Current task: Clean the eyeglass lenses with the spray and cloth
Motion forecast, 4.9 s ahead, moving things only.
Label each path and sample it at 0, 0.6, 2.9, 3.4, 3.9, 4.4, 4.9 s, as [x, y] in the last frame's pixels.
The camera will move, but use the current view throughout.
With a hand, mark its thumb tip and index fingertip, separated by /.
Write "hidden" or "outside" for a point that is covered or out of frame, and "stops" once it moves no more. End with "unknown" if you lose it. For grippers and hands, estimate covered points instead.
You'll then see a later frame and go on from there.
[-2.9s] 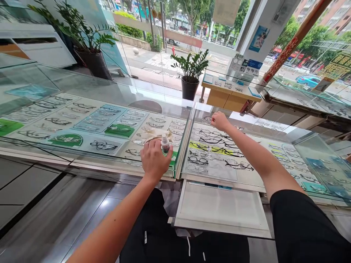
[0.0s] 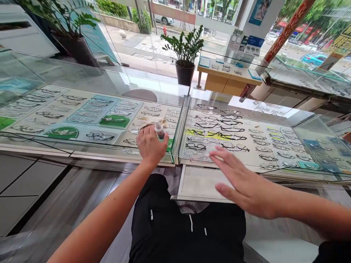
clear-framed eyeglasses: [211, 154] [204, 102] stops
white display drawer with glass front: [207, 186] [207, 186] [219, 172] [219, 171] [218, 172] [216, 173] [216, 168]
right hand: [215, 183]/[204, 156] [200, 101]/[205, 106] [244, 176]/[256, 152] [245, 174]/[255, 153] [245, 177]/[258, 154] [247, 171]/[260, 152] [244, 164]/[261, 148]

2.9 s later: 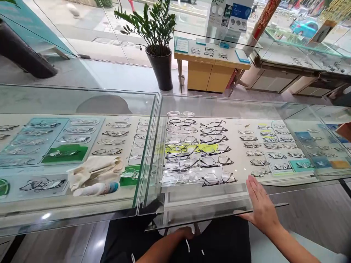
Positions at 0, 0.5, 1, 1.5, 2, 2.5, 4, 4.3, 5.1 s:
white display drawer with glass front: [207, 205] [207, 203] [206, 204] [206, 198] [206, 191] stops
right hand: [235, 211]/[247, 182] [237, 207]/[247, 184] [237, 212]/[251, 187] [238, 205]/[253, 184] [235, 196]/[254, 178] [231, 199]/[234, 181] [229, 153]/[228, 151] [237, 137]/[236, 137] [237, 136]/[235, 138]

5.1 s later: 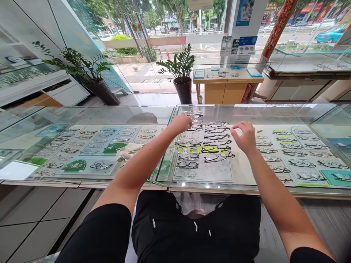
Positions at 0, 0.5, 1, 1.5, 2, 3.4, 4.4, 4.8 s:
left hand: [189, 127]/[190, 127] [188, 130]/[189, 131] [191, 135]/[191, 134] [188, 138]/[189, 138] [187, 152]/[187, 148] [216, 162]/[212, 160] stops
right hand: [232, 129]/[232, 131] [232, 130]/[232, 132] [232, 130]/[232, 132] [231, 131]/[231, 133] [230, 131]/[230, 133] [216, 139]/[217, 141] [218, 136]/[219, 137] [218, 135]/[219, 137]

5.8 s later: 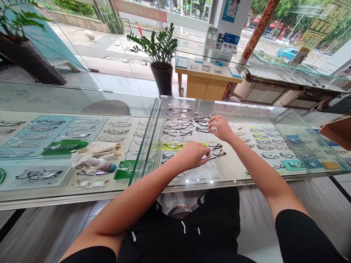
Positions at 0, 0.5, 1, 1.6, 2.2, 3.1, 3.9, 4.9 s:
dark round-rimmed eyeglasses: [214, 153] [215, 152] [215, 153] [188, 116] [184, 122] [184, 123] [181, 121] [186, 124]
left hand: [207, 159]/[205, 158] [209, 154]/[210, 153] [210, 151]/[209, 154] [188, 117]/[187, 119] [184, 124]/[185, 126] [184, 124]/[184, 126] [181, 121]/[180, 124] [185, 124]/[184, 126]
right hand: [208, 130]/[208, 130] [208, 144]/[208, 145] [208, 136]/[208, 137] [190, 118]/[189, 120] [188, 124]/[187, 127] [185, 127]/[188, 128] [200, 117]/[199, 120] [191, 121]/[193, 124]

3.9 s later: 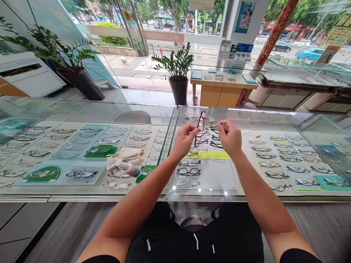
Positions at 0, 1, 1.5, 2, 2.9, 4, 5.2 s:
small spray bottle: [128, 169] [128, 169] [128, 169] [128, 169] hidden [176, 127] [186, 138]
dark round-rimmed eyeglasses: [200, 129] [205, 132] [183, 121] [199, 128] [219, 124] [238, 119] [201, 141]
left hand: [199, 129]/[198, 132] [203, 132]/[202, 134] [183, 119]/[182, 122] [198, 129]/[196, 131] [157, 169]/[148, 165] [179, 129]/[185, 126] [192, 126]/[191, 143]
right hand: [218, 125]/[217, 128] [209, 129]/[210, 132] [214, 128]/[215, 130] [203, 137]/[205, 126] [207, 136]/[204, 130] [225, 124]/[220, 123] [200, 143]/[194, 150]

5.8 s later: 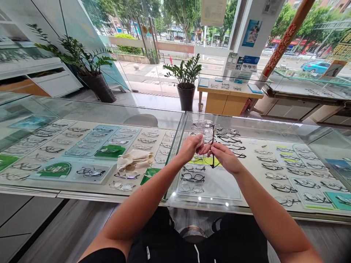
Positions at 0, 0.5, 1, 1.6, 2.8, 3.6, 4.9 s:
small spray bottle: [199, 144] [206, 147] [185, 136] [169, 127] [171, 131] stops
beige cleaning cloth: [135, 160] [135, 160] [135, 160] [135, 160] [123, 173] [121, 167] [202, 175]
dark round-rimmed eyeglasses: [213, 147] [225, 137] [230, 136] [230, 137] [233, 135] [231, 137] [236, 138]
left hand: [203, 133]/[199, 150] [212, 144]/[201, 156] unknown
right hand: [211, 147]/[205, 154] [225, 136]/[218, 141] [231, 135]/[224, 140] [231, 134]/[225, 137] [234, 133]/[226, 136] [232, 135]/[224, 138] [241, 136]/[234, 141]

